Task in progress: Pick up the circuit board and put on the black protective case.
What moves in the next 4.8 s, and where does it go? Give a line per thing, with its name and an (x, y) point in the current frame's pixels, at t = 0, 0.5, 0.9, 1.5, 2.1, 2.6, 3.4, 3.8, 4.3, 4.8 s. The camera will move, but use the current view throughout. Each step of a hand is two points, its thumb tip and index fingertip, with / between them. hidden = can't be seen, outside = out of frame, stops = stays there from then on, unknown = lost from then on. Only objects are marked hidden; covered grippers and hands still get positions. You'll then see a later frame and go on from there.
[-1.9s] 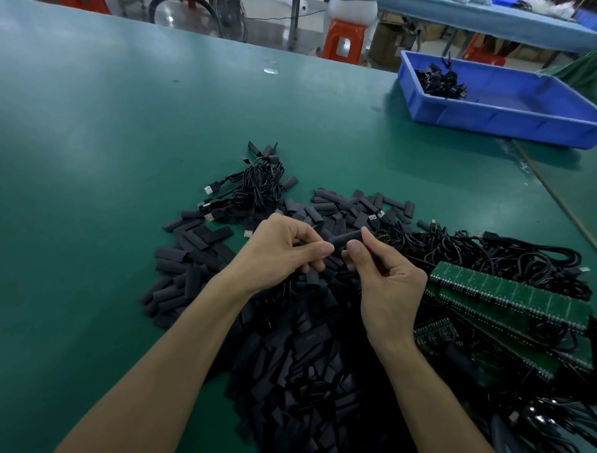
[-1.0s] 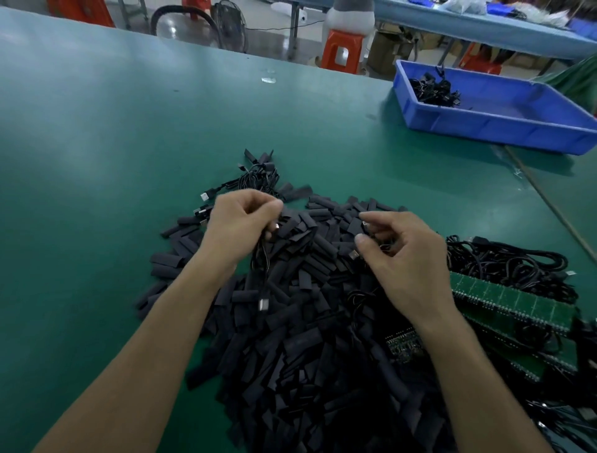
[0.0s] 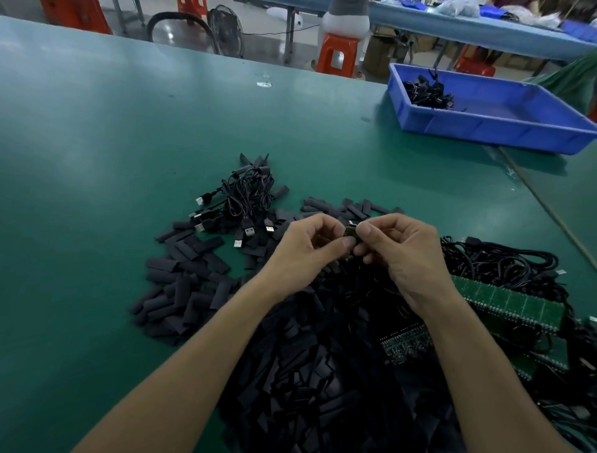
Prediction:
small circuit board with black USB cable: (349, 231) (344, 235) (352, 227) (239, 147) (301, 232) (295, 235) (314, 243) (320, 245) (320, 249) (317, 260)
black protective sleeve: hidden hidden hidden hidden hidden hidden (339, 247) (337, 247) (336, 249) (331, 260)
small circuit board with black USB cable: (356, 231) (353, 235) (361, 229) (423, 206) (368, 221) stops
left hand: (349, 242)/(342, 240) (351, 248)/(342, 249) (355, 236)/(354, 236) (245, 154)/(242, 155) (294, 232)/(303, 207) (284, 234)/(291, 237) (303, 245)/(313, 239) (306, 246)/(316, 243) (306, 248)/(317, 248) (312, 260)/(314, 251)
right hand: (358, 228)/(359, 230) (350, 230)/(349, 236) (361, 220)/(359, 227) (437, 203)/(443, 206) (299, 275)/(311, 277) (300, 280)/(305, 275) (330, 252)/(332, 237) (333, 251)/(334, 238) (331, 254)/(334, 238) (321, 268)/(317, 254)

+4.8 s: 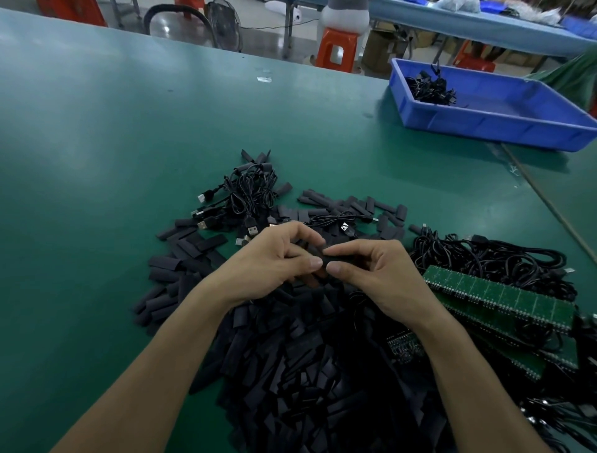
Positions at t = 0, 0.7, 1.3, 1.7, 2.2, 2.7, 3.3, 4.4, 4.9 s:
small circuit board with black USB cable: (323, 258) (323, 256) (324, 258) (321, 248) (320, 249) (294, 219) (260, 165) hidden hidden
black protective sleeve: (338, 259) (338, 256) (336, 255) (335, 241) (332, 241) (297, 196) (265, 156) hidden hidden
small circuit board with black USB cable: (374, 219) (374, 219) (374, 219) (374, 219) (374, 219) (374, 219) (374, 219) (305, 233) (306, 244)
left hand: (318, 258)/(320, 249) (318, 255)/(317, 264) (317, 258)/(322, 264) (320, 250)/(315, 260) (317, 251)/(315, 258) (288, 212)/(289, 225) (251, 153)/(249, 171) (297, 226)/(298, 238) (303, 237)/(295, 241)
right hand: (327, 267)/(323, 252) (327, 261)/(326, 245) (331, 261)/(330, 243) (338, 245)/(350, 228) (335, 246)/(346, 226) (352, 205)/(345, 195) (302, 230)/(292, 221) (325, 245)/(328, 237) (329, 240)/(331, 243)

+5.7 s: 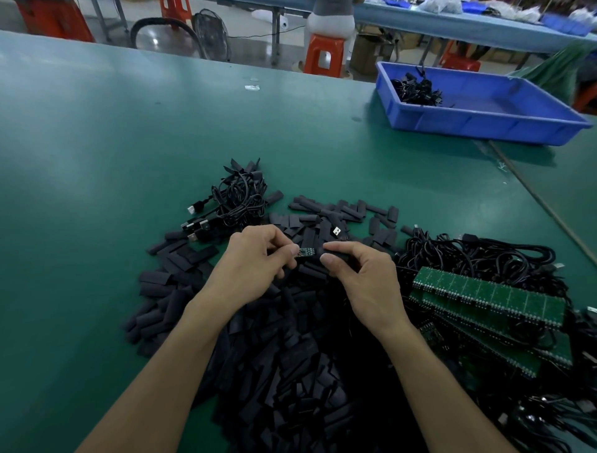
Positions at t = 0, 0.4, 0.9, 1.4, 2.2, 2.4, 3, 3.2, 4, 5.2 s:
black protective sleeve: (330, 253) (331, 253) (329, 253) (326, 255) (327, 256) (323, 247) (320, 243) (321, 242) (320, 245) hidden
left hand: (294, 245)/(293, 254) (297, 245)/(295, 256) (297, 246)/(298, 254) (304, 249)/(302, 261) (305, 256)/(310, 266) (305, 252)/(306, 262) (307, 253)/(304, 265) (311, 257)/(311, 268) (309, 258)/(306, 272) (328, 235)/(329, 229)
right hand: (320, 254)/(322, 246) (321, 255)/(323, 245) (318, 258)/(321, 244) (318, 260)/(315, 247) (315, 262)/(319, 240) (325, 250)/(339, 236) (317, 254)/(329, 230) (318, 251)/(327, 227) (316, 257)/(329, 230) (409, 283)/(388, 267)

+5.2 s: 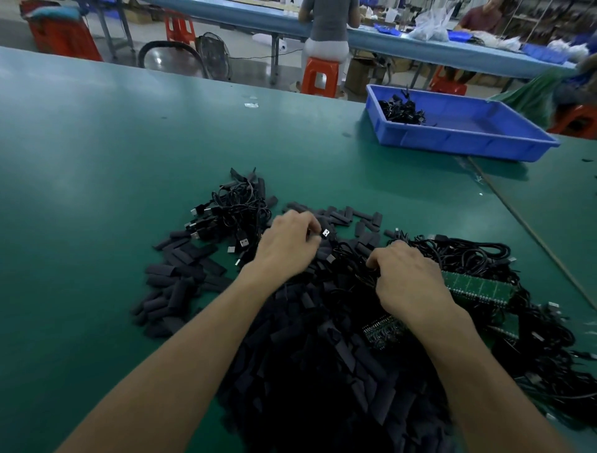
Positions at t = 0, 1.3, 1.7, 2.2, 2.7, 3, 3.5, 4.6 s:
long green circuit board strip: (462, 285) (362, 223) (358, 232) (356, 232) (365, 204) (368, 226) (374, 265) (374, 265)
small circuit board with black USB cable: hidden (351, 215) (347, 226) (343, 226) (328, 181) (304, 181) (292, 230) (308, 232)
left hand: (317, 234)/(317, 229) (346, 233)/(329, 224) (353, 236)/(344, 235) (347, 237)/(343, 237) (338, 186)/(338, 196) (302, 181)/(306, 183) (293, 234)/(294, 227) (296, 233)/(304, 222)
right hand: (387, 275)/(369, 262) (356, 206)/(360, 212) (350, 223)/(351, 230) (345, 222)/(349, 230) (367, 188)/(365, 193) (329, 242)/(320, 244) (293, 284)/(297, 278) (319, 236)/(318, 225)

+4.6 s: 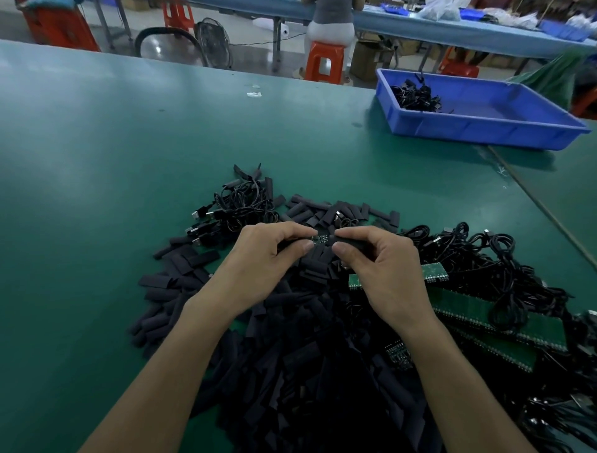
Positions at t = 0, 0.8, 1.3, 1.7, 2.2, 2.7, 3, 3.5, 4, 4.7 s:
long green circuit board strip: (401, 277) (401, 277) (401, 277) (401, 277) (401, 277) (401, 277) (401, 277) (401, 277) (401, 277) (389, 280)
small circuit board with black USB cable: (322, 239) (322, 248) (320, 245) (321, 250) (324, 252) (323, 249) (323, 250) (322, 252) (324, 250) (243, 158)
black protective sleeve: (345, 242) (342, 249) (344, 249) (339, 253) (343, 254) (339, 242) (335, 241) (334, 243) (336, 243) (247, 149)
left hand: (309, 241)/(317, 228) (313, 248)/(327, 238) (322, 250)/(310, 252) (311, 247)/(313, 258) (315, 249)/(313, 268) (316, 250)/(317, 269) (316, 251)/(316, 271) (316, 252)/(315, 269) (319, 248)/(320, 266) (244, 157)/(247, 175)
right hand: (334, 244)/(333, 231) (328, 256)/(329, 237) (331, 253)/(332, 237) (327, 259)/(327, 240) (331, 258)/(330, 247) (340, 245)/(355, 228) (338, 246)/(348, 225) (337, 250)/(346, 227) (337, 252)/(349, 228) (365, 285)/(360, 271)

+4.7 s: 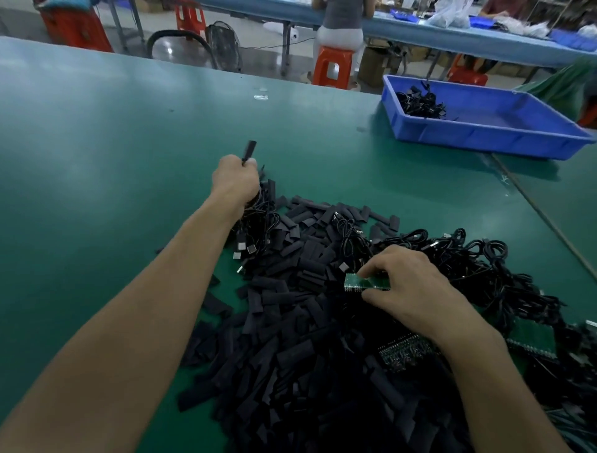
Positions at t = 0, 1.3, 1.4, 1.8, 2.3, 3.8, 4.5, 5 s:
long green circuit board strip: (382, 282) (376, 247) (375, 246) (378, 234) (402, 276) stops
small circuit board with black USB cable: (351, 282) (361, 237) (362, 236) (326, 194) (308, 182) (324, 245) (327, 246) (328, 250)
black protective sleeve: hidden hidden hidden hidden (314, 277) (345, 249) stops
left hand: (247, 158)/(249, 176) (359, 244)/(356, 242) (359, 242)/(357, 242) (335, 194)/(337, 197) (311, 177)/(319, 173) (313, 246)/(318, 245) (317, 246)/(321, 249) (317, 248)/(323, 250)
right hand: (361, 287)/(356, 273) (366, 236)/(365, 243) (366, 235)/(365, 242) (376, 228)/(373, 229) (304, 273)/(309, 267) (341, 251)/(339, 242) (341, 251)/(341, 238) (336, 253)/(337, 239)

